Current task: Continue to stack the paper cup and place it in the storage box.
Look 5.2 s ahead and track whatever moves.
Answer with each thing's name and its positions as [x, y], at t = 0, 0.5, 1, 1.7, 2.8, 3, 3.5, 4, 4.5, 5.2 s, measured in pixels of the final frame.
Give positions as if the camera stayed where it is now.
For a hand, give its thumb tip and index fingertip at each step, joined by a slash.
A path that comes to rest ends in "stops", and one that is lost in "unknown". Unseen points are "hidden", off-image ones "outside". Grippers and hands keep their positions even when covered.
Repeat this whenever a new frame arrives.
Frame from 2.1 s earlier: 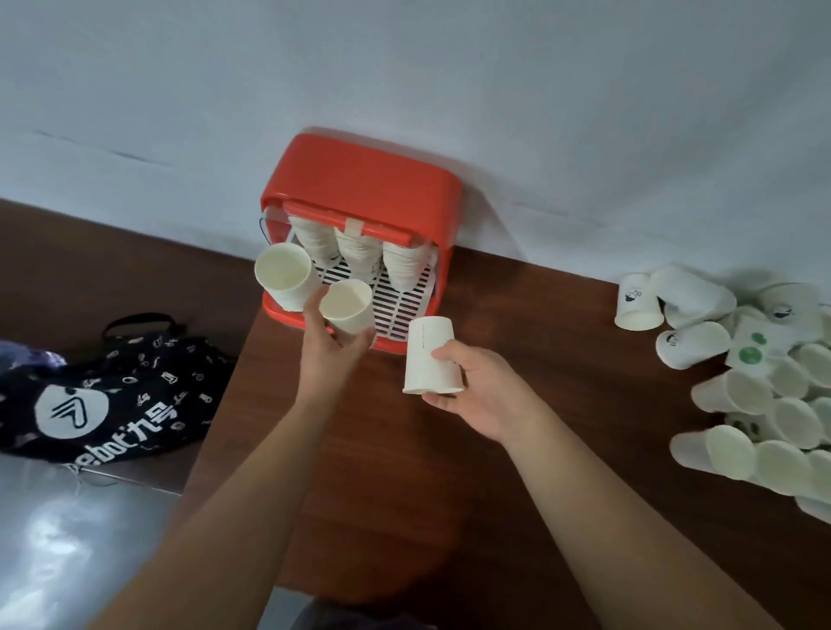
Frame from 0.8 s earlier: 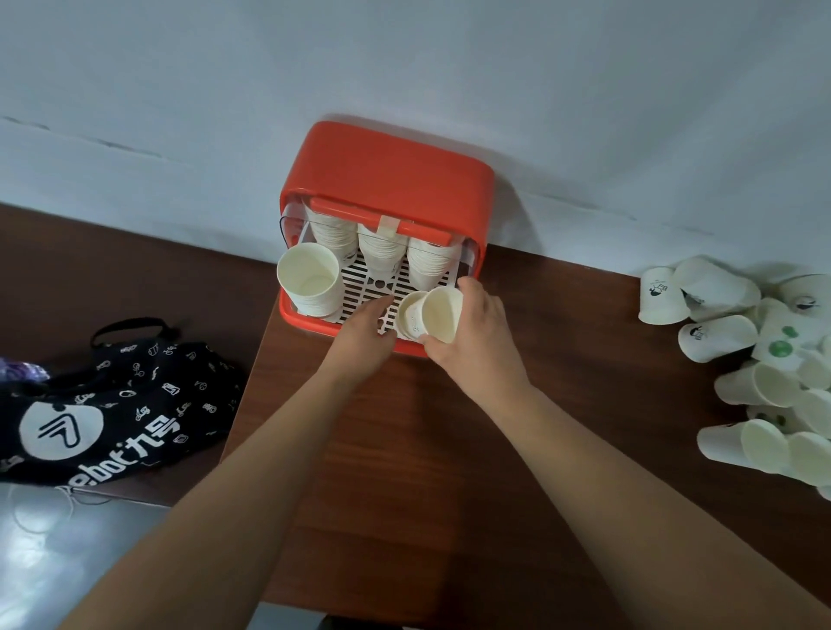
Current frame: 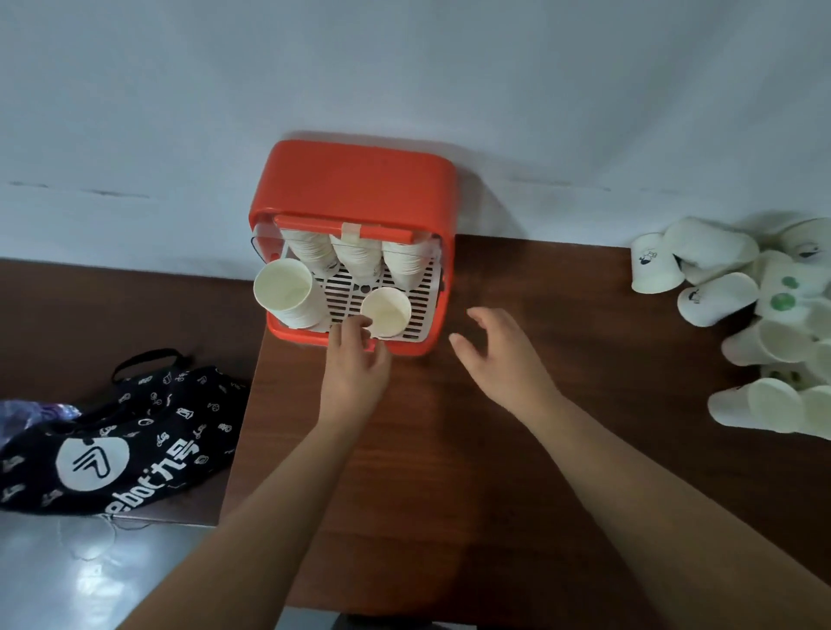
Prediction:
white paper cup with dark logo: [754, 405] [754, 405] [764, 406] [642, 340] [390, 313] [379, 312] hidden hidden hidden hidden
white paper cup: [813, 412] [813, 412] [828, 414] [741, 352] [449, 297] [410, 295] [388, 313] stops
left hand: [381, 347]/[371, 322] [724, 389]/[724, 356] [775, 438]/[767, 373] [665, 368]/[637, 311] [393, 345]/[381, 288] [362, 325]/[361, 293] [367, 317]/[370, 292] [369, 345]/[361, 316] [675, 381]/[658, 352] [812, 393]/[803, 377]
right hand: [452, 335]/[467, 304] outside [830, 451]/outside [743, 373]/[759, 374] [440, 318]/[476, 268] [400, 316]/[434, 267] [388, 338]/[399, 282] [460, 357]/[480, 317] [822, 438]/outside outside

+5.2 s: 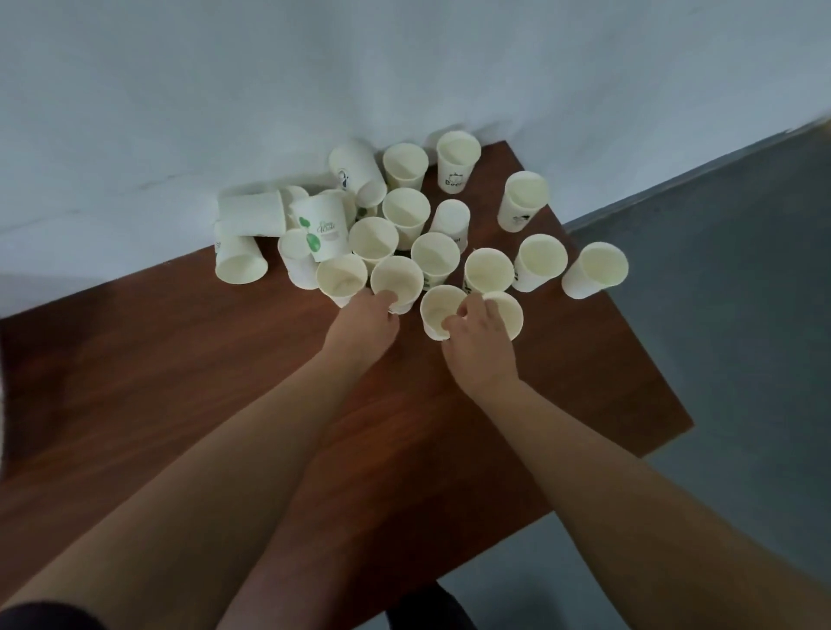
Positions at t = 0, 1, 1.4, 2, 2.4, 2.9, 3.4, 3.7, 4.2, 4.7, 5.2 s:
white paper cup with green print: [396, 282] outside outside outside outside hidden hidden hidden hidden hidden hidden
white paper cup: [443, 312] [111, 376] outside outside outside outside outside stops
white paper cup with small print: [341, 278] [341, 278] [341, 278] [341, 278] [341, 278] [341, 278] [341, 278] [341, 278] [341, 278] [333, 299] [278, 335]
white paper cup: [373, 240] [373, 240] [373, 240] [373, 240] [373, 240] [373, 240] [373, 240] [373, 240] [373, 240] [373, 240] [361, 276]
left hand: [389, 315]/[391, 299] outside outside outside outside outside outside outside [267, 332]/[261, 305] [333, 317]/[325, 316] [287, 338]/[247, 302]
right hand: [453, 341]/[454, 335] [56, 412]/[72, 381] outside outside outside outside outside [104, 446]/[134, 396] [352, 329]/[372, 294] [383, 285]/[392, 259] [370, 289]/[373, 283]

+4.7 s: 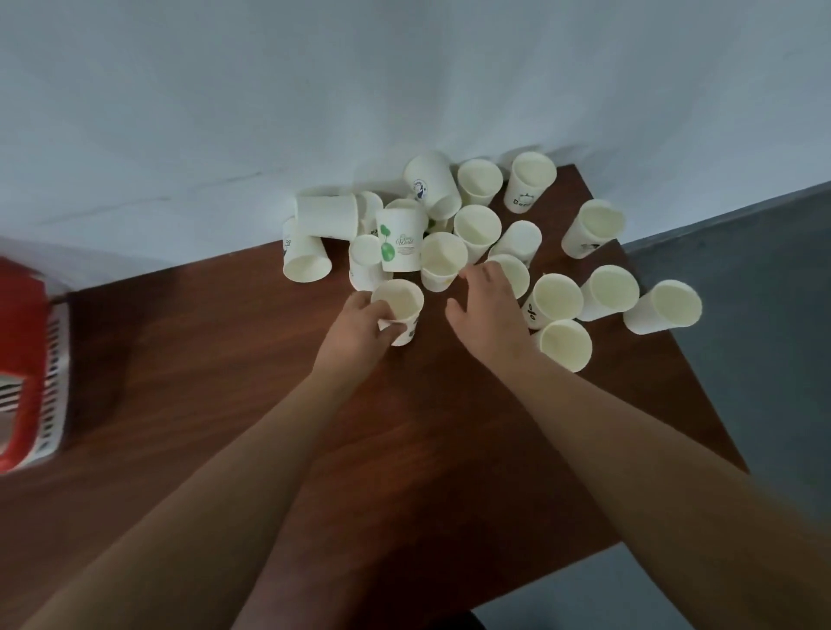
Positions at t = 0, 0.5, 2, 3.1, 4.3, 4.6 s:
white paper cup with small print: [397, 309] [344, 340] outside hidden hidden hidden
white paper cup: [443, 260] [429, 290] outside outside outside outside
paper cup with green leaves: [401, 238] [401, 238] [401, 238] [401, 238] [357, 401] [302, 347]
left hand: [399, 328]/[390, 326] [357, 345]/[319, 304] outside outside [321, 433]/[318, 359] [300, 384]/[280, 334]
right hand: [453, 302]/[464, 276] [438, 303]/[440, 298] outside outside [356, 409]/[362, 379] [308, 314]/[329, 304]

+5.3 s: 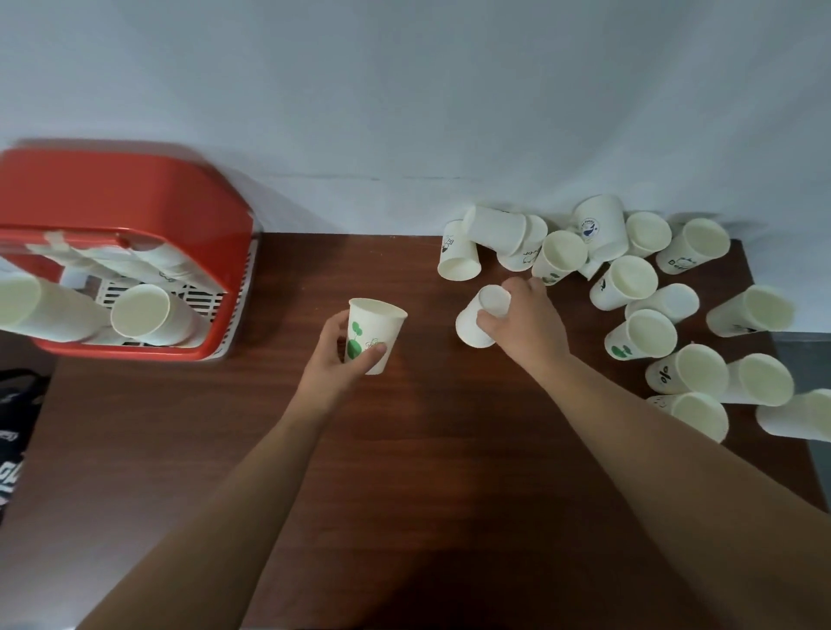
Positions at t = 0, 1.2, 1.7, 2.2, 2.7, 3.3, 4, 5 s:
paper cup with green leaves: [373, 335] [46, 296] [127, 303] [109, 313] [89, 326] hidden hidden hidden
white paper cup with black logo: [483, 316] [223, 310] [228, 302] [113, 301] [95, 283] [140, 309] [147, 316] [147, 316]
white paper cup with black drawing: [458, 252] [458, 252] [458, 252] [458, 252] [458, 252] [458, 252] [458, 252] [443, 267]
left hand: [382, 348]/[358, 314] [83, 320]/[15, 267] [143, 329]/[101, 275] [58, 309]/[74, 275] [78, 308]/[66, 261] [115, 330]/[103, 287] [299, 332]/[299, 321] [449, 269]/[424, 273]
right hand: [482, 314]/[505, 296] [199, 323]/[229, 299] [199, 320]/[238, 297] [94, 332]/[128, 287] [69, 298]/[94, 260] [127, 329]/[144, 290] [431, 331]/[453, 316] [512, 228]/[518, 249]

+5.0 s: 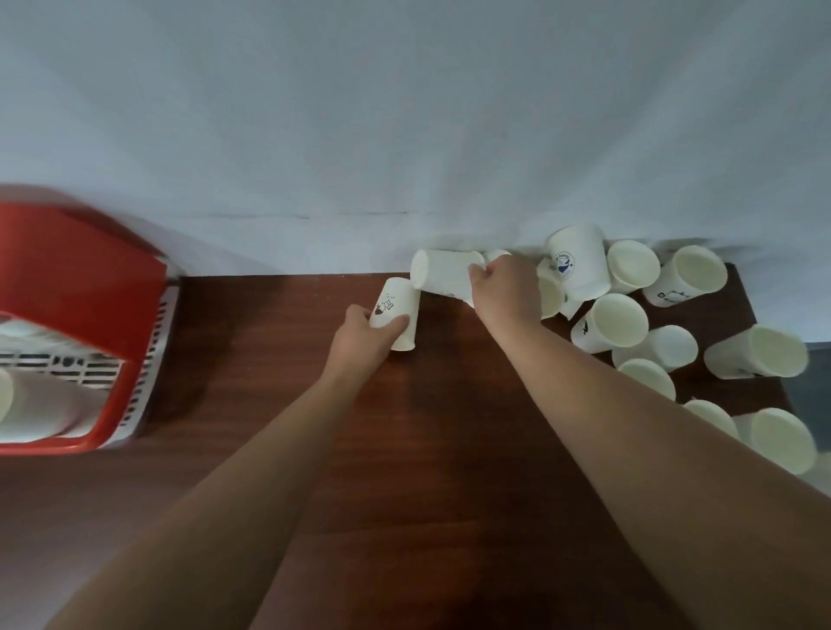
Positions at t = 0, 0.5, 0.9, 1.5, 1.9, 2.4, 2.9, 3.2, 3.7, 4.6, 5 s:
white paper cup with black drawing: [396, 313] [329, 346] [276, 375] outside outside outside hidden hidden hidden hidden hidden
white paper cup with black drawing: [447, 273] [408, 313] [373, 330] [97, 393] [62, 398] outside outside outside stops
paper cup with green leaves: [645, 379] [645, 379] [645, 379] [645, 379] [645, 379] [645, 379] [645, 379] [645, 379] [645, 379] [608, 377] [571, 381]
paper cup with percent sign: [709, 418] [709, 418] [709, 418] [709, 418] [709, 418] [709, 418] [709, 418] [709, 418] [709, 418] [665, 417] [649, 410]
left hand: [403, 316]/[375, 320] [334, 343]/[307, 343] [278, 382]/[236, 359] outside outside outside outside outside outside [638, 415]/[650, 376] [615, 420]/[606, 409]
right hand: [476, 265]/[484, 288] [407, 328]/[419, 288] [366, 356]/[385, 308] [42, 420]/[114, 351] [14, 405]/[92, 367] outside outside outside [174, 454]/[227, 391] [731, 457]/[747, 432] [683, 436]/[697, 424]

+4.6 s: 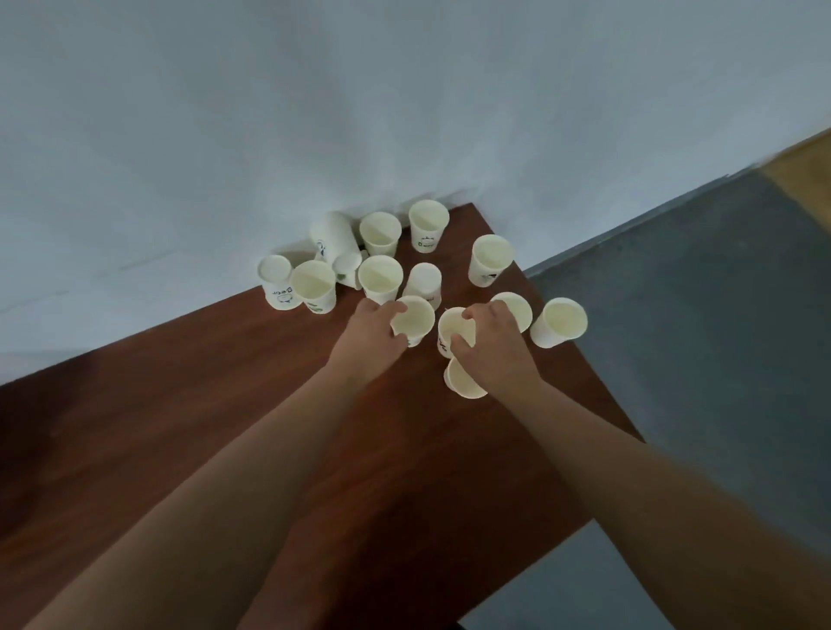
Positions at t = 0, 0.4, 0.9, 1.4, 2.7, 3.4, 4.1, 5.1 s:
paper cup with green leaves: [412, 320] [393, 334] [318, 353] outside outside outside outside outside
paper cup with percent sign: [456, 331] [454, 329] [380, 334] [54, 435] outside outside hidden hidden
left hand: [399, 337]/[403, 306] [399, 348]/[394, 343] [311, 354]/[307, 360] outside outside outside outside outside
right hand: [456, 337]/[466, 317] [442, 338]/[453, 326] [385, 336]/[389, 334] [17, 447]/[22, 449] outside outside outside outside

